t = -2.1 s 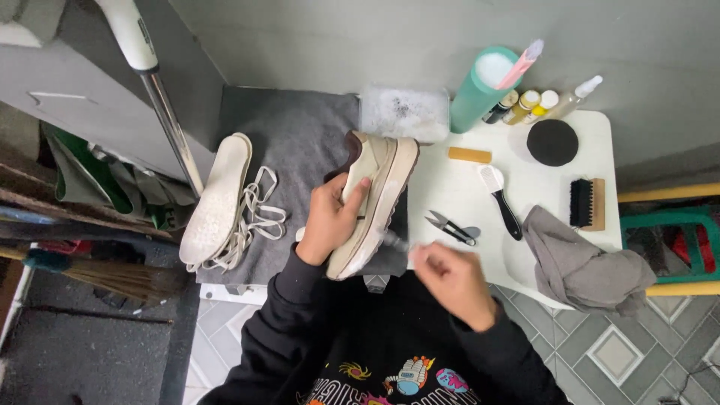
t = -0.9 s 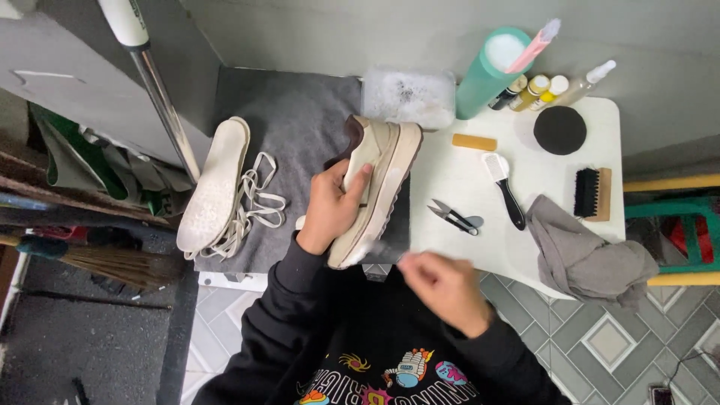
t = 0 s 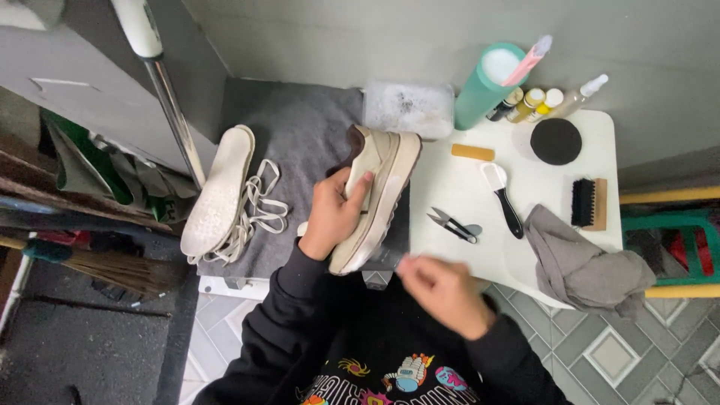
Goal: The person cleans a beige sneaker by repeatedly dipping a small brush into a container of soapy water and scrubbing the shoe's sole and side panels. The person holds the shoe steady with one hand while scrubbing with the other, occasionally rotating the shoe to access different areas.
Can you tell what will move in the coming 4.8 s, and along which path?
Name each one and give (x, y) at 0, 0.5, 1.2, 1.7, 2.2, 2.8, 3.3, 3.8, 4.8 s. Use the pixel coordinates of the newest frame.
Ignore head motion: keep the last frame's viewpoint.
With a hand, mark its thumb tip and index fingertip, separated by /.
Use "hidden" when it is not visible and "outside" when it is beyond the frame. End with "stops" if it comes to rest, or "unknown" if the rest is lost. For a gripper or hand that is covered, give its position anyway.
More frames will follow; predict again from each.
small toothbrush with white bristles: (389, 262) (398, 249) (403, 240) (403, 237) (404, 239) (386, 265) (393, 250) (402, 243) (400, 229)
right hand: (397, 264)/(403, 275) (407, 265)/(409, 267) (413, 252)/(417, 262) (417, 246)/(423, 259) (415, 254)/(420, 258) (395, 276)/(412, 292) (405, 258)/(408, 271) (418, 256)/(420, 268) (412, 241)/(416, 246)

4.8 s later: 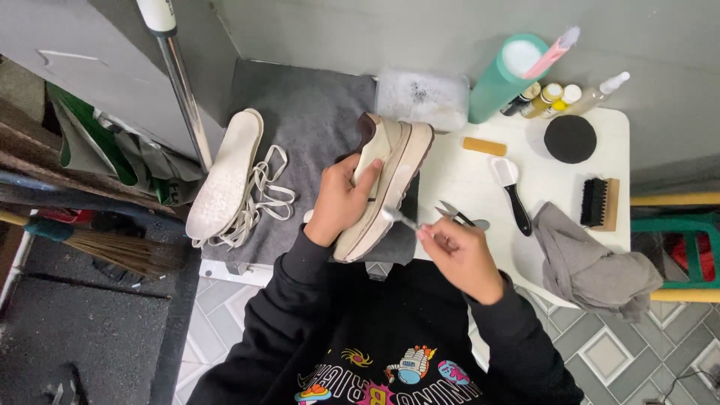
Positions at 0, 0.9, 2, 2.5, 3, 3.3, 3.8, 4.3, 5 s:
small toothbrush with white bristles: (409, 223) (424, 211) (417, 208) (425, 187) (437, 182) (415, 208) (415, 192) (430, 179) (425, 215)
left hand: (373, 159)/(366, 187) (373, 161)/(369, 183) (376, 158)/(365, 183) (376, 161)/(369, 177) (378, 161)/(366, 183) (381, 158)/(379, 168) (378, 165)/(371, 176) (373, 160)/(371, 181) (373, 161)/(368, 186)
right hand: (421, 235)/(425, 240) (436, 222)/(438, 227) (425, 222)/(431, 233) (432, 199)/(440, 212) (444, 198)/(449, 211) (422, 224)/(427, 234) (426, 206)/(429, 209) (440, 192)/(442, 197) (433, 234)/(425, 233)

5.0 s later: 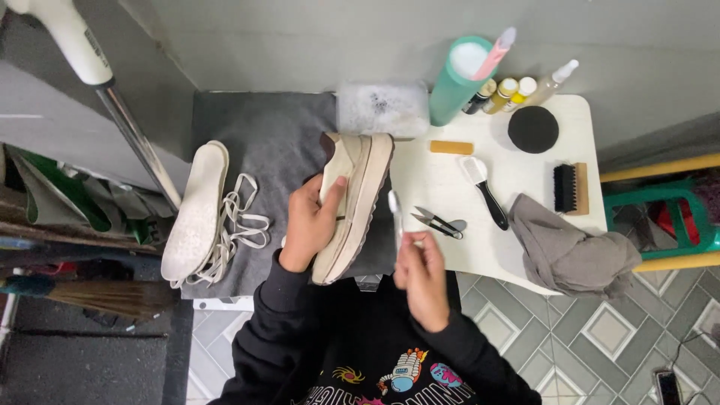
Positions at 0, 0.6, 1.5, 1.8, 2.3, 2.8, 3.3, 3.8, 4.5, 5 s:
small toothbrush with white bristles: (398, 223) (389, 239) (375, 234) (376, 242) (376, 254) (379, 264) (375, 273) (378, 281) (406, 180) (388, 208)
left hand: (337, 177)/(337, 202) (336, 185)/(337, 201) (333, 184)/(320, 212) (335, 183)/(324, 211) (337, 184)/(341, 194) (337, 185)/(322, 214) (337, 185)/(320, 214) (336, 184)/(317, 212) (336, 181)/(338, 207) (335, 182)/(338, 206)
right hand: (408, 240)/(401, 241) (394, 260)/(386, 262) (380, 254)/(377, 264) (382, 262)/(379, 266) (383, 272)/(380, 284) (387, 284)/(380, 295) (383, 292)/(378, 299) (389, 300)/(382, 310) (417, 190)/(417, 190) (406, 219)/(408, 223)

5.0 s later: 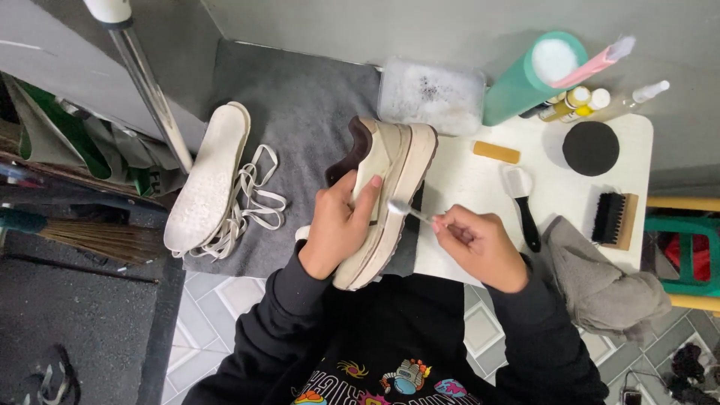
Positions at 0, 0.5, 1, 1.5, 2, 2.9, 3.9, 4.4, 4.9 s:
beige sneaker: (384, 200) (383, 197) (382, 207) (381, 210) (382, 215) (382, 206) stops
small toothbrush with white bristles: (421, 215) (446, 188) (436, 228) (415, 220) (447, 172) (434, 214) (412, 253) (416, 222) (413, 248)
right hand: (438, 230)/(440, 235) (460, 201)/(457, 205) (453, 243)/(451, 251) (432, 232)/(434, 240) (461, 190)/(462, 192) (451, 224)/(450, 234) (430, 259)/(435, 268) (432, 237)/(438, 244) (429, 267)/(432, 277)

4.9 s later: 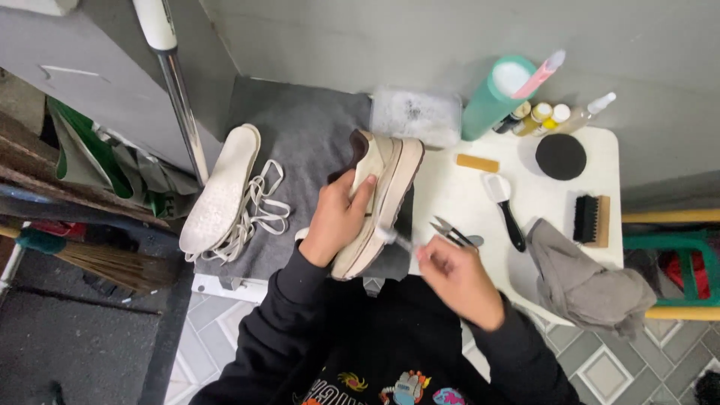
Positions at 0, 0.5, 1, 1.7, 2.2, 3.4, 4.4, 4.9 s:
small toothbrush with white bristles: (405, 243) (387, 283) (412, 253) (413, 237) (410, 221) (432, 170) (405, 228) (410, 228)
left hand: (368, 176)/(366, 196) (373, 180)/(353, 203) (372, 179)/(354, 202) (369, 177)/(368, 197) stops
right hand: (420, 260)/(423, 268) (401, 297)/(410, 302) (423, 272)/(426, 282) (431, 248)/(429, 251) (423, 235)/(425, 240) (444, 184)/(448, 187) (420, 242)/(422, 250) (424, 244)/(426, 252)

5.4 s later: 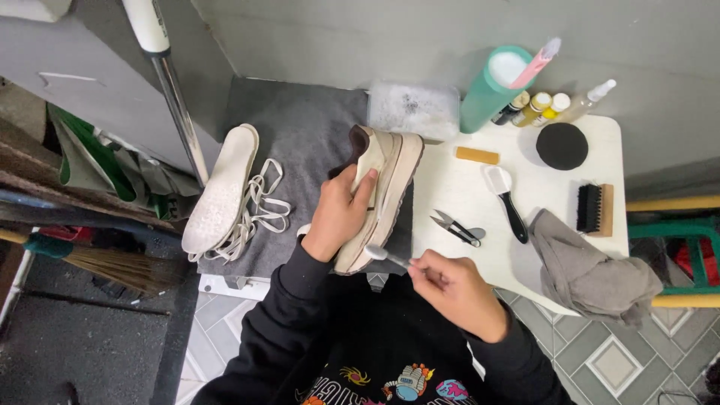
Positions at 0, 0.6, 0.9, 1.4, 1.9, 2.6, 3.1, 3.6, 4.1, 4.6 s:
beige sneaker: (377, 198) (377, 197) (377, 196) (375, 197) (373, 200) (339, 193) (335, 192) stops
small toothbrush with white bristles: (397, 260) (409, 239) (394, 264) (404, 210) (453, 168) (426, 160) (400, 153) (385, 145) (396, 138) (405, 143)
left hand: (369, 172)/(365, 195) (371, 173)/(367, 193) (370, 171)/(367, 193) (354, 165)/(361, 195) (364, 172)/(359, 194) (321, 170)/(330, 192) (314, 175)/(322, 193) (311, 173)/(320, 191) (312, 172)/(324, 182) (313, 174)/(323, 189)
right hand: (413, 274)/(420, 284) (421, 257)/(431, 266) (411, 273)/(419, 282) (416, 223)/(418, 229) (468, 189)/(463, 192) (430, 184)/(432, 180) (405, 173)/(406, 174) (392, 160)/(394, 158) (403, 157)/(403, 157) (405, 166)/(407, 169)

